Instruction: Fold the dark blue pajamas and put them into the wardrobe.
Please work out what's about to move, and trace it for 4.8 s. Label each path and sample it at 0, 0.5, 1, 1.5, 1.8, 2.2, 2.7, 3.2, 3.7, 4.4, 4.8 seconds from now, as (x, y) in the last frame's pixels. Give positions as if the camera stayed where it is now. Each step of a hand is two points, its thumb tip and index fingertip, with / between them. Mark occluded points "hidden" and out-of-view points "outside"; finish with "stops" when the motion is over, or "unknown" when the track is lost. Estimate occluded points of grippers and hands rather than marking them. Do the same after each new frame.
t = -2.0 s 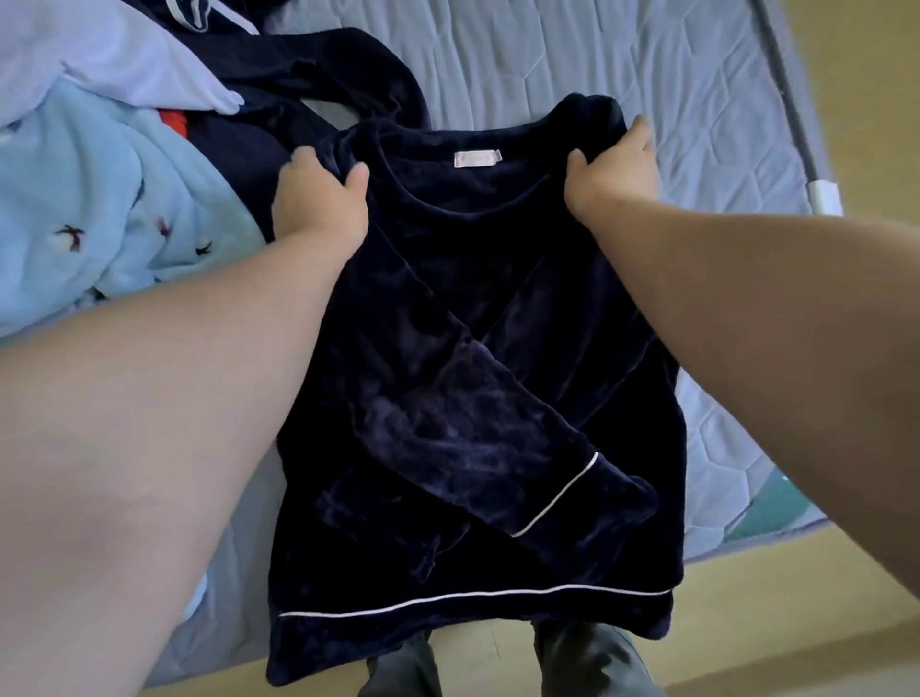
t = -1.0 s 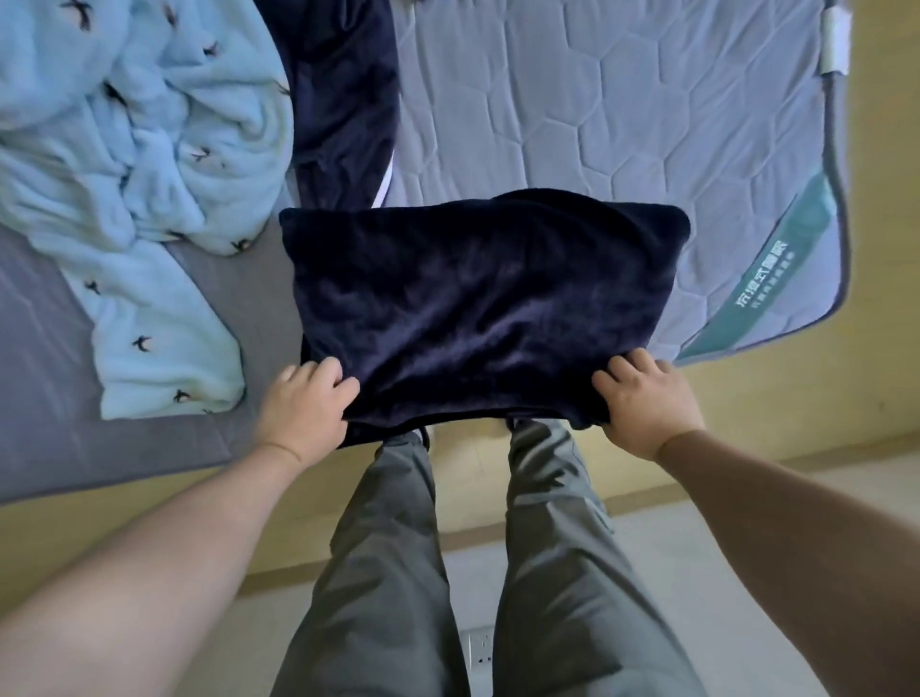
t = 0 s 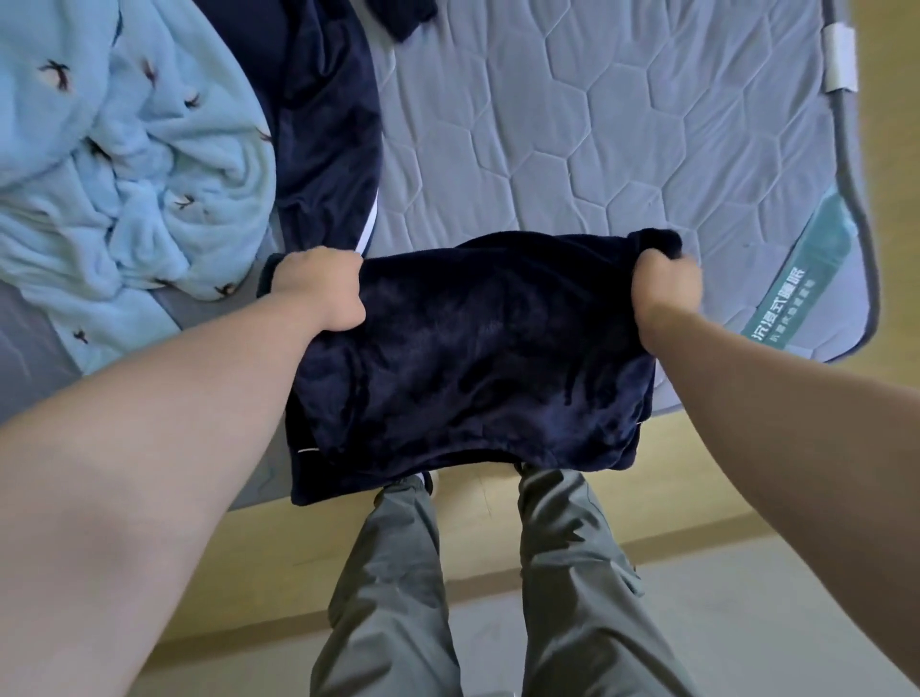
dark blue velvet pajama top: (474, 356) (474, 286) (467, 281) (436, 288) (337, 287) (295, 315) (332, 302) (287, 322) hidden hidden hidden
left hand: (336, 302)/(344, 288) (386, 244)/(394, 180) (489, 298)/(489, 256) (457, 308)/(440, 249) (283, 254)/(334, 259) (223, 281)/(261, 277) (264, 277)/(273, 321) (189, 298)/(265, 318) unknown
right hand: (648, 265)/(638, 258) (619, 182)/(625, 217) (603, 287)/(594, 281) (475, 314)/(488, 250) (311, 334)/(329, 225) (288, 296)/(298, 236) (296, 229)/(299, 198) (316, 278)/(371, 295) unknown

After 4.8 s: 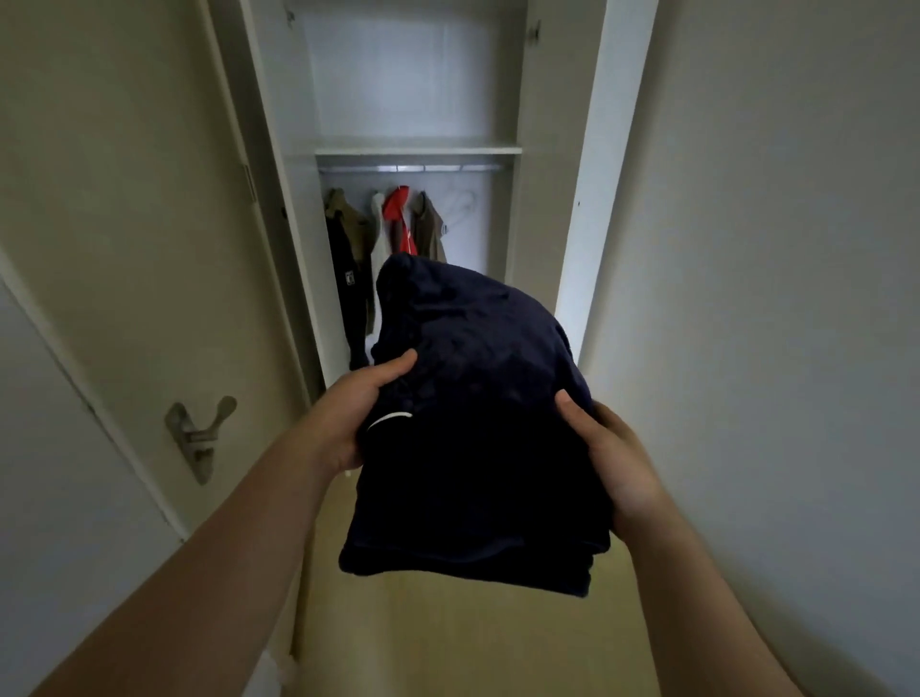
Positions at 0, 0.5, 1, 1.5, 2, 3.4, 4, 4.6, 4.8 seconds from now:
dark blue velvet pajama top: (477, 424) (445, 239) (461, 176) (454, 131) (416, 104) (425, 120) (448, 122) (448, 111) (454, 114)
left hand: (424, 358)/(438, 375) (409, 201)/(415, 216) (434, 145)/(437, 156) (427, 107)/(425, 121) (389, 87)/(390, 94) (412, 133)/(413, 113) (439, 133)/(442, 115) (439, 121)/(436, 123) (446, 112)/(441, 118)
right hand: (556, 394)/(554, 395) (489, 207)/(493, 218) (486, 155)/(495, 161) (472, 108)/(478, 109) (431, 77)/(439, 74) (451, 130)/(448, 124) (479, 135)/(480, 128) (471, 119)/(469, 121) (469, 106)/(469, 112)

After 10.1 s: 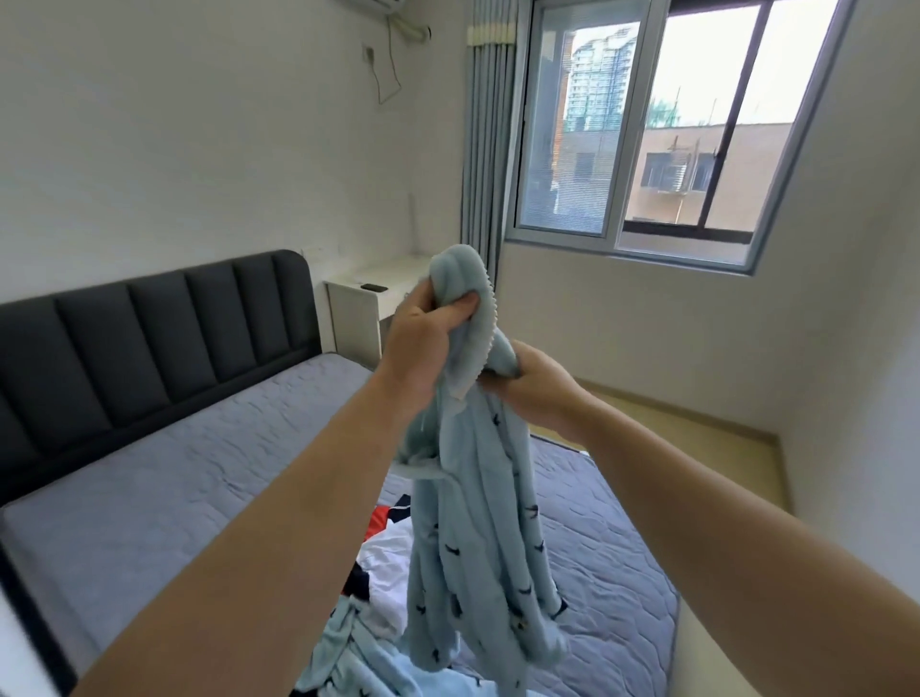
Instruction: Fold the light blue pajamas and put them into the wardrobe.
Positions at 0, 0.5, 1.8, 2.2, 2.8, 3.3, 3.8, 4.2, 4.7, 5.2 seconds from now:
light blue patterned pajama top: (474, 481) (482, 519) (572, 473) (574, 489) (575, 517) (584, 458) (587, 531) (587, 555) (559, 496) (602, 544)
left hand: (477, 297)/(474, 279) (431, 463)/(393, 457) (475, 366)/(483, 370) (491, 370)/(492, 370) (542, 395)/(540, 387) (637, 397)/(618, 404) (569, 416)/(555, 438) (562, 467)/(552, 457) (544, 489)/(549, 485) (606, 520)/(606, 529)
right hand: (471, 375)/(481, 370) (469, 344)/(481, 327) (729, 420)/(719, 410) (727, 414)/(725, 418) (715, 416)/(696, 412) (735, 395)/(721, 387) (728, 378)/(741, 386) (684, 387)/(698, 384) (654, 401)/(659, 394) (708, 433)/(706, 427)

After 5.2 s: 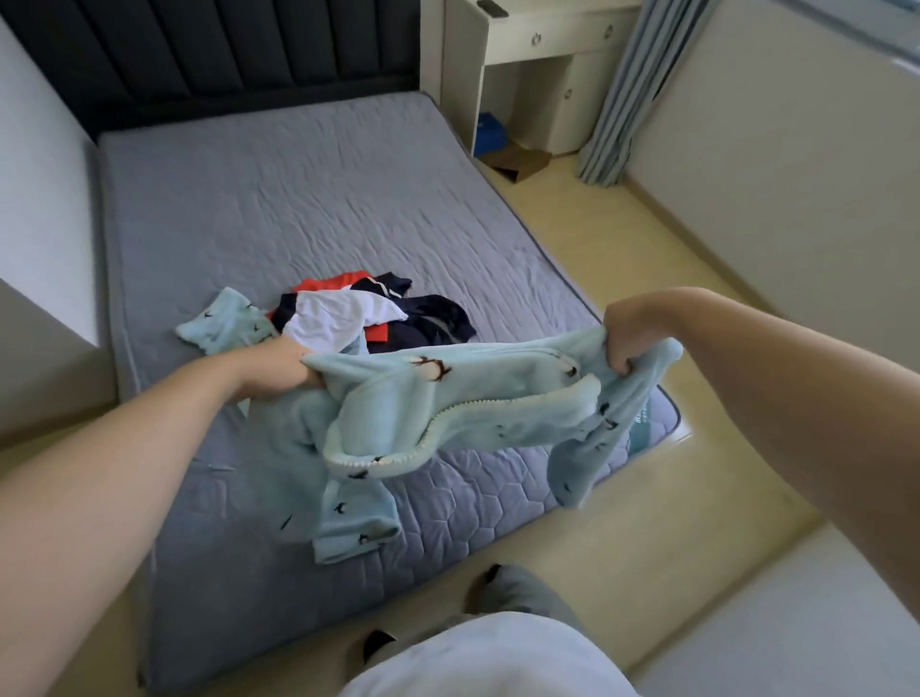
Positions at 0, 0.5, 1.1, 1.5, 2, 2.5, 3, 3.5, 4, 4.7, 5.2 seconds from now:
light blue patterned pajama top: (453, 410) (451, 436) (425, 440) (425, 443) (417, 423) (429, 428) (434, 425) (432, 424) (433, 428) (431, 428) (429, 437)
light blue patterned pajama pants: (237, 331) (237, 331) (237, 331) (237, 331) (237, 331) (237, 331) (237, 331) (237, 331) (237, 331) (292, 436) (281, 438)
left hand: (334, 379)/(334, 389) (332, 382)/(331, 388) (353, 391)/(341, 368) (338, 479)/(318, 497) (363, 465)/(351, 458) (385, 481)/(385, 474) (376, 432)/(393, 443) (344, 428)/(351, 422) (362, 497)/(337, 476) (336, 469)/(334, 472) (338, 450)/(344, 456)
right hand: (626, 370)/(630, 361) (516, 323)/(520, 322) (451, 354)/(447, 335) (429, 452)/(418, 445) (392, 447)/(404, 441) (407, 469)/(404, 468) (438, 436)/(433, 452) (473, 476)/(460, 482) (459, 497)/(464, 493) (406, 460)/(410, 439) (353, 389)/(361, 378)

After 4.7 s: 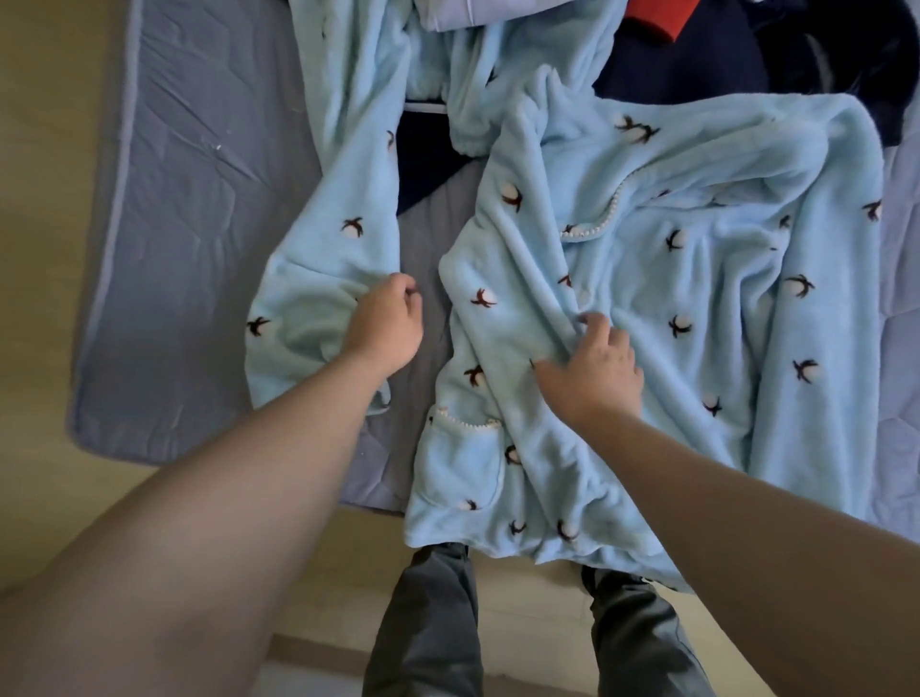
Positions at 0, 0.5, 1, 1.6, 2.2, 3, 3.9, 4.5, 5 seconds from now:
light blue patterned pajama top: (632, 323) (611, 329) (610, 317) (620, 315) (637, 327) (694, 344) (647, 337) (651, 322) (648, 330)
light blue patterned pajama pants: (345, 180) (352, 159) stops
left hand: (412, 291)/(410, 290) (434, 254)/(444, 266) (448, 358)/(452, 336) (431, 401)/(419, 418) (469, 457)/(438, 409) (783, 442)/(756, 414) (731, 492)/(703, 459) (769, 371)/(690, 372) (782, 251)/(781, 256)
right hand: (546, 363)/(578, 322) (527, 135)/(559, 116) (530, 183)/(546, 172) (583, 419)/(619, 416) (688, 438)/(703, 433) (847, 488)/(876, 509) (790, 362)/(770, 387) (831, 319)/(794, 321) (829, 326)/(794, 325)

